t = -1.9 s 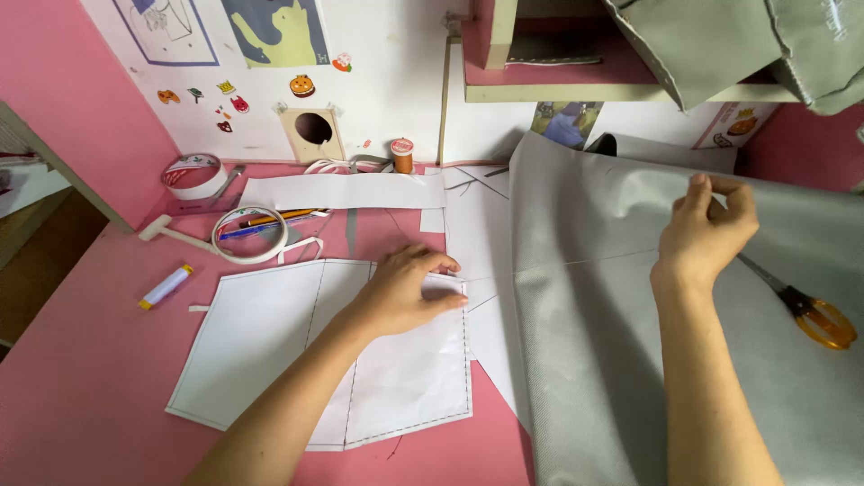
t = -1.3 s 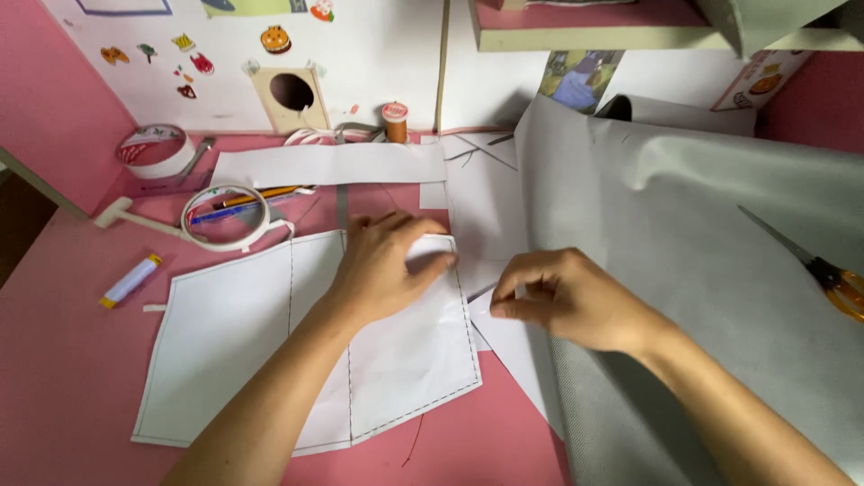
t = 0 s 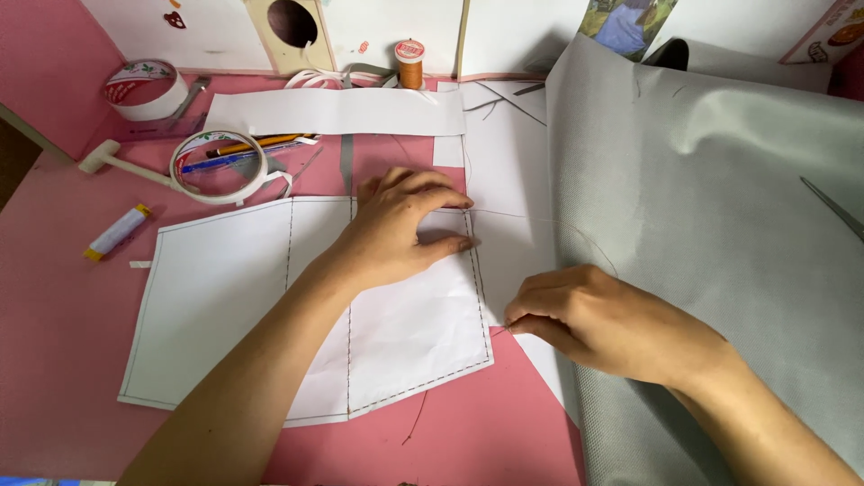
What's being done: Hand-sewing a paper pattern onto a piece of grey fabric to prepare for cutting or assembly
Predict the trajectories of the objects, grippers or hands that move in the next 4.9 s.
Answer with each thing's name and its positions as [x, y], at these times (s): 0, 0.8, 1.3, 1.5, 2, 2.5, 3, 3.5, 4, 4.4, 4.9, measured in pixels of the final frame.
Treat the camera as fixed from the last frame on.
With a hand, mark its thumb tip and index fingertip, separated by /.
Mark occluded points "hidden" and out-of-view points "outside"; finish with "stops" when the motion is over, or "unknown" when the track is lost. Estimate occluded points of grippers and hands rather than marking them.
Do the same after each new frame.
sewing needle with thread: [498, 332] [490, 324] [488, 321] [489, 322] [486, 316] [488, 316] [494, 308] [486, 308] [495, 308] [486, 301] [489, 308]
left hand: [469, 248]/[469, 207] [466, 325]/[488, 215] stops
right hand: [512, 325]/[517, 336] [511, 328]/[492, 325] [501, 311]/[487, 326] [505, 311]/[497, 329] [503, 312]/[501, 323] [505, 313]/[500, 323] [507, 305]/[504, 314] [503, 308]/[497, 316] [507, 302]/[498, 313] [503, 301]/[500, 313] [499, 304]/[494, 315]

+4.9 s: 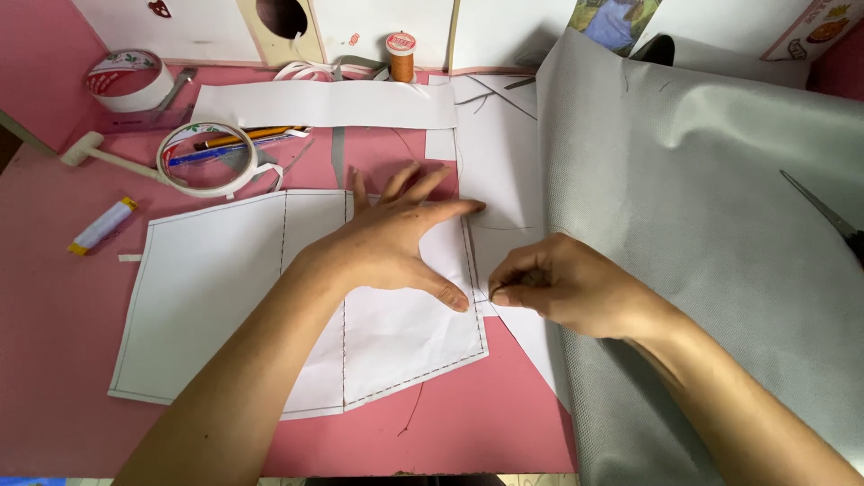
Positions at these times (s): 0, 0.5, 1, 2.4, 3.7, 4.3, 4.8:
sewing needle with thread: [483, 300] [477, 284] [486, 276] [473, 271] [488, 236] [465, 290] [441, 349]
left hand: [463, 318]/[480, 211] [463, 319]/[480, 210] [460, 322]/[482, 211] [462, 322]/[483, 210] [473, 306]/[466, 201] [461, 202]/[464, 208] [428, 186]/[446, 182]
right hand: [493, 295]/[487, 306] [488, 285]/[487, 295] [498, 275]/[492, 282] [488, 269]/[483, 277] [503, 237]/[494, 231] [483, 316]/[473, 315] [462, 353]/[449, 336]

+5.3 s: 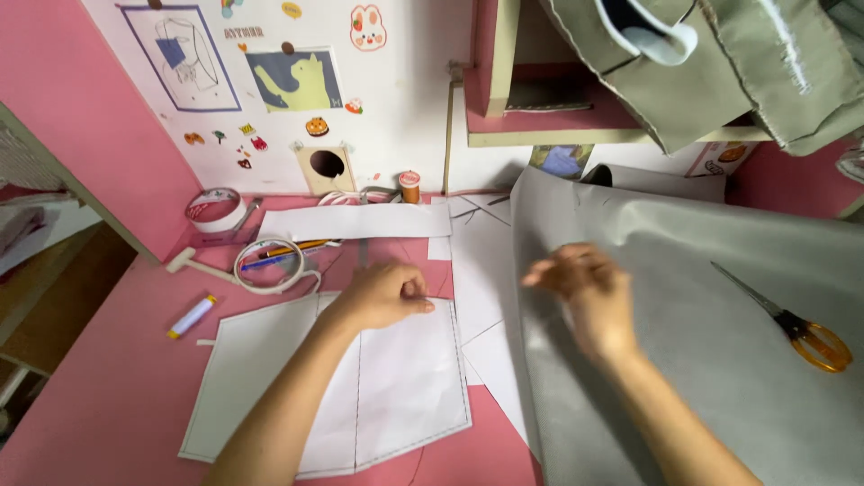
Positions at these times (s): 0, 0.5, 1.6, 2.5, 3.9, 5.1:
white paper pattern stitched to grey fabric: [332, 382] [330, 384] [369, 289] [369, 286] [357, 295] [329, 313]
sewing needle with thread: [561, 305] [688, 205] [435, 168] [440, 170] [478, 170] hidden
left hand: [431, 309]/[422, 297] [436, 328]/[433, 312] [414, 179]/[417, 173] [420, 177]/[427, 169] [440, 214]/[437, 221] [377, 239]/[371, 239]
right hand: [564, 251]/[554, 259] [693, 215]/[680, 213] [450, 173]/[429, 189] [457, 176]/[436, 192] [488, 157]/[474, 185] [748, 69]/[734, 102]

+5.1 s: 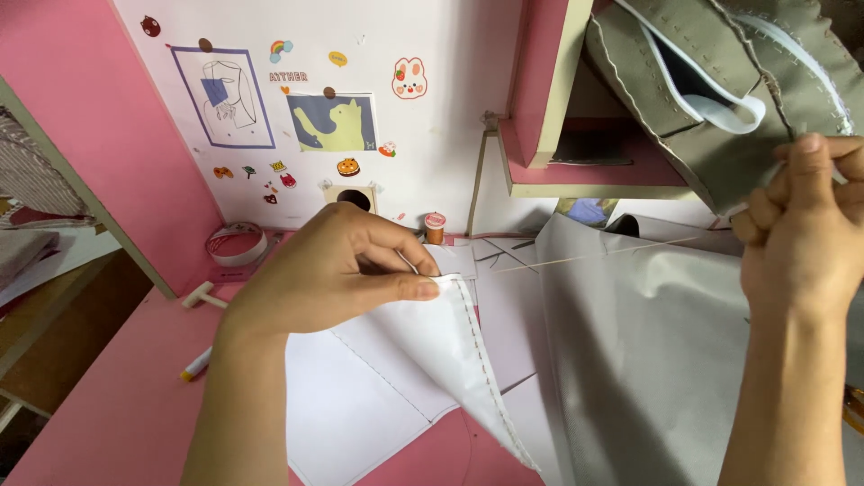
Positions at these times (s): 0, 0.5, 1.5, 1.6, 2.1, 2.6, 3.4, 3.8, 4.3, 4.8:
white paper pattern stitched to grey fabric: [378, 367] [376, 375] [401, 370] [402, 370] [401, 373] [368, 383] [374, 399] stops
sewing needle with thread: hidden hidden [487, 288] [489, 289] [487, 288] [505, 301] [536, 328] stops
left hand: [437, 290]/[428, 290] [432, 294]/[426, 296] [469, 287]/[482, 285] [475, 289]/[482, 286] [472, 289]/[475, 288] [474, 291]/[483, 314] [522, 329]/[523, 338] stops
right hand: [813, 135]/[799, 167] [766, 156]/[771, 166] [492, 304]/[481, 306] [494, 303]/[482, 305] [498, 300]/[488, 306] [518, 312]/[520, 329] [547, 315]/[531, 328] [542, 309]/[529, 316] stops

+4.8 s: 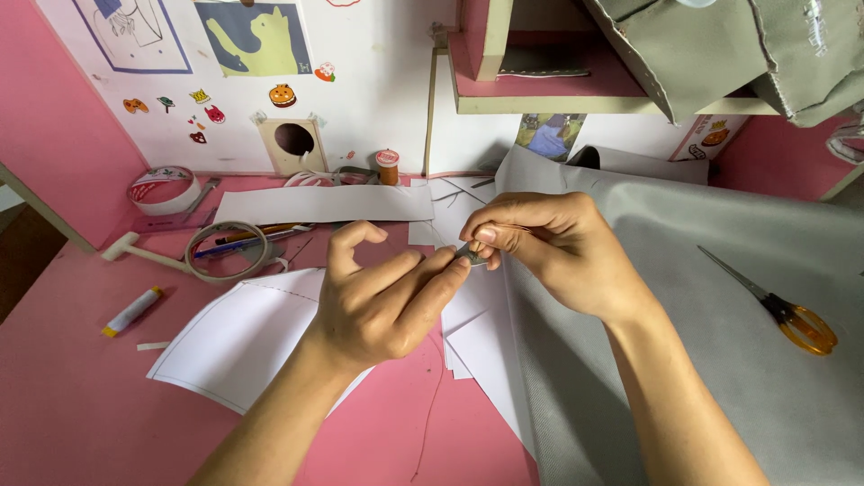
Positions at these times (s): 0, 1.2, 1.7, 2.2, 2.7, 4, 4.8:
white paper pattern stitched to grey fabric: [294, 333] [295, 329] [338, 365] [359, 376] [383, 330] [568, 262] [489, 307]
sewing needle with thread: [475, 247] [452, 226] [539, 184] hidden hidden hidden [578, 189]
left hand: [459, 252]/[462, 263] [424, 225]/[430, 225] [406, 235]/[419, 234] [429, 248]/[437, 242] [427, 246]/[434, 212] [219, 251]/[226, 225] [280, 294]/[312, 273]
right hand: [481, 233]/[468, 243] [465, 231]/[463, 211] [548, 165]/[541, 171] [444, 246]/[446, 251] [489, 199]/[482, 208] [698, 140]/[699, 134] [581, 160]/[578, 164]

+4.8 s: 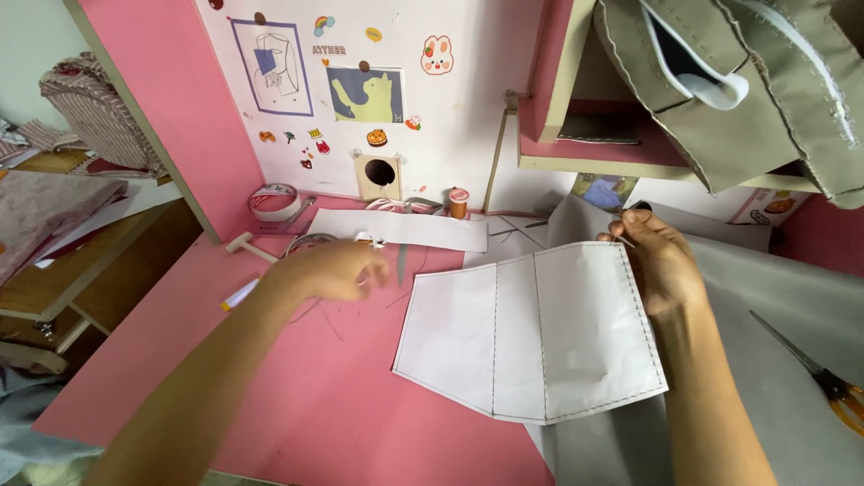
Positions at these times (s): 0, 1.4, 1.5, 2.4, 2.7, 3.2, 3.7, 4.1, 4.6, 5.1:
white paper pattern stitched to grey fabric: [529, 335] [502, 363] [502, 363] [508, 367] [459, 388] [441, 383] [441, 371] [433, 366] [435, 372] [438, 374]
sewing needle with thread: [622, 240] [597, 278] [598, 279] [542, 268] [519, 263] [600, 238] [678, 214] [592, 239] [480, 270] [480, 271]
thin white tape roll with trailing strip: [311, 247] [311, 247] [331, 259] [321, 255] stops
left hand: [359, 295]/[384, 282] [420, 243]/[410, 249] [419, 210]/[400, 211] [547, 279]/[549, 267] [510, 295]/[505, 286] [467, 290]/[463, 293] [454, 270]/[451, 279] [456, 271]/[456, 267] [462, 270]/[465, 263] [464, 271]/[466, 264]
right hand: [627, 215]/[624, 218] [577, 251]/[579, 256] [578, 253]/[580, 257] [555, 244]/[556, 232] [523, 265]/[522, 249] [510, 248]/[509, 253] [685, 209]/[684, 225] [589, 232]/[574, 220] [491, 277]/[477, 275] [491, 280]/[477, 281]

